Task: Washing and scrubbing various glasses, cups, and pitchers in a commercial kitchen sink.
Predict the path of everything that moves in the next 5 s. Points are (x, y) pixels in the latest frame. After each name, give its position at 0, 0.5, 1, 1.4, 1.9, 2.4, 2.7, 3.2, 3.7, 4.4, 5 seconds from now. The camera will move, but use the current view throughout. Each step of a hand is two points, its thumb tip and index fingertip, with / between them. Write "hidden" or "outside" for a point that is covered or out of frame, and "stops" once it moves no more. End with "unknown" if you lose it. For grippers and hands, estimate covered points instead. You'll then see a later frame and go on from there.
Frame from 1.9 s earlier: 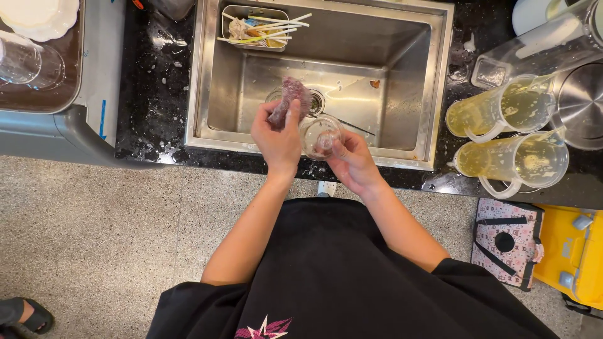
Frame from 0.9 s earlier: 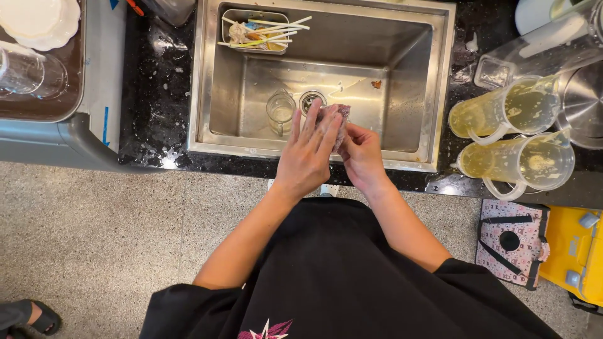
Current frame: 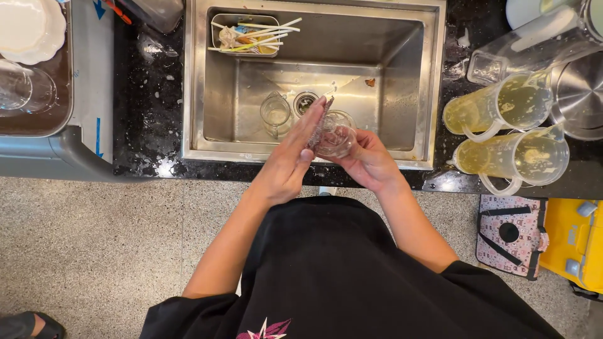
purple scrub sponge: (320, 122) (317, 144) (235, 124) (160, 140) (131, 117) (118, 124) (155, 139) (184, 158) (201, 139) (218, 133) (235, 130)
small clear glass cup: (334, 136) (325, 139) (268, 137) (205, 133) (172, 121) (139, 118) (149, 120) stops
clear glass pitcher with handle: (275, 113) (275, 113) (275, 113) (275, 113) (275, 113) (275, 113) (275, 113) (275, 113) (280, 89) (333, 84) (329, 83)
left hand: (310, 149)/(319, 104) (302, 146)/(321, 124) (228, 127)/(237, 131) (165, 137)/(152, 132) (131, 118)/(121, 115) (125, 121)/(112, 109) (154, 134)/(143, 122) (181, 153)/(175, 147) (198, 134)/(194, 128) (217, 128)/(214, 119) (236, 136)/(228, 112)
right hand: (355, 144)/(336, 132) (330, 149)/(322, 147) (269, 151)/(261, 153) (196, 135)/(194, 136) (170, 117)/(165, 116) (250, 108)/(248, 109) (269, 128)/(280, 129) (269, 112)/(274, 115) (283, 92)/(290, 86) (293, 92)/(293, 91) (293, 95)/(293, 91)

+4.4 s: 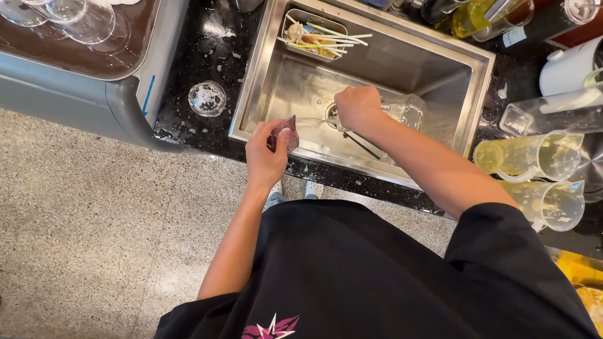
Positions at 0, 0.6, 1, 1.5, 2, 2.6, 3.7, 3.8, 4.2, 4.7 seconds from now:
purple scrub sponge: (285, 135) (300, 135) (317, 142) (362, 132) (382, 138) hidden (402, 176) (402, 165) (362, 104) (381, 146)
clear glass pitcher with handle: (388, 113) (386, 112) (358, 118) (356, 133) (374, 124) (394, 141) (403, 152) (406, 145) (385, 116) (408, 137)
left hand: (287, 130)/(285, 120) (298, 141)/(299, 116) (314, 146)/(311, 125) (356, 126)/(367, 117) (372, 142)/(370, 135) (369, 144)/(385, 142) (384, 168)/(411, 167) (380, 161)/(415, 160) (368, 115)/(370, 111) (367, 153)/(386, 146)
right hand: (350, 111)/(349, 110) (350, 114)/(349, 110) (352, 127)/(361, 121) (369, 138)/(374, 140) (390, 137)/(393, 135) (415, 141)/(415, 140) (425, 131)/(410, 129) (423, 115)/(407, 122) (436, 150)/(419, 100) (463, 141)/(426, 103)

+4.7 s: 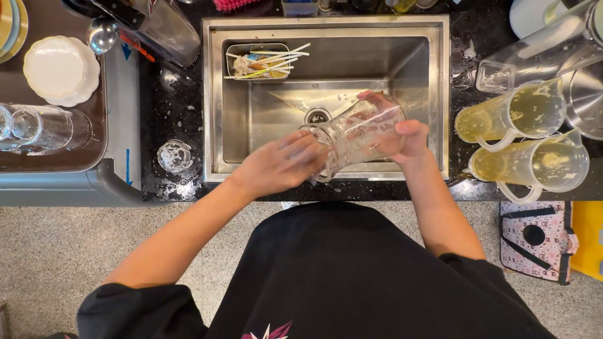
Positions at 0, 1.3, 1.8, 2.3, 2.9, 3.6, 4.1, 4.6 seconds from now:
purple scrub sponge: (318, 155) (341, 151) (350, 151) (350, 153) (348, 147) (356, 145) (349, 161) (353, 140)
clear glass pitcher with handle: (356, 134) (338, 134) (333, 159) (331, 160) (328, 166) (335, 169) (339, 176) (334, 161)
left hand: (309, 166)/(321, 155) (332, 178)/(340, 152) (316, 192)/(348, 162) (318, 213)/(355, 151) (320, 223)/(357, 165) (334, 227)/(357, 169) (296, 221)/(336, 158) (343, 215)/(357, 165)
right hand: (401, 126)/(361, 96) (394, 141)/(361, 93) (353, 145)/(340, 109) (361, 150)/(342, 110) (351, 152)/(337, 113) (385, 150)/(330, 106) (381, 176)/(342, 118) (372, 148)/(332, 105)

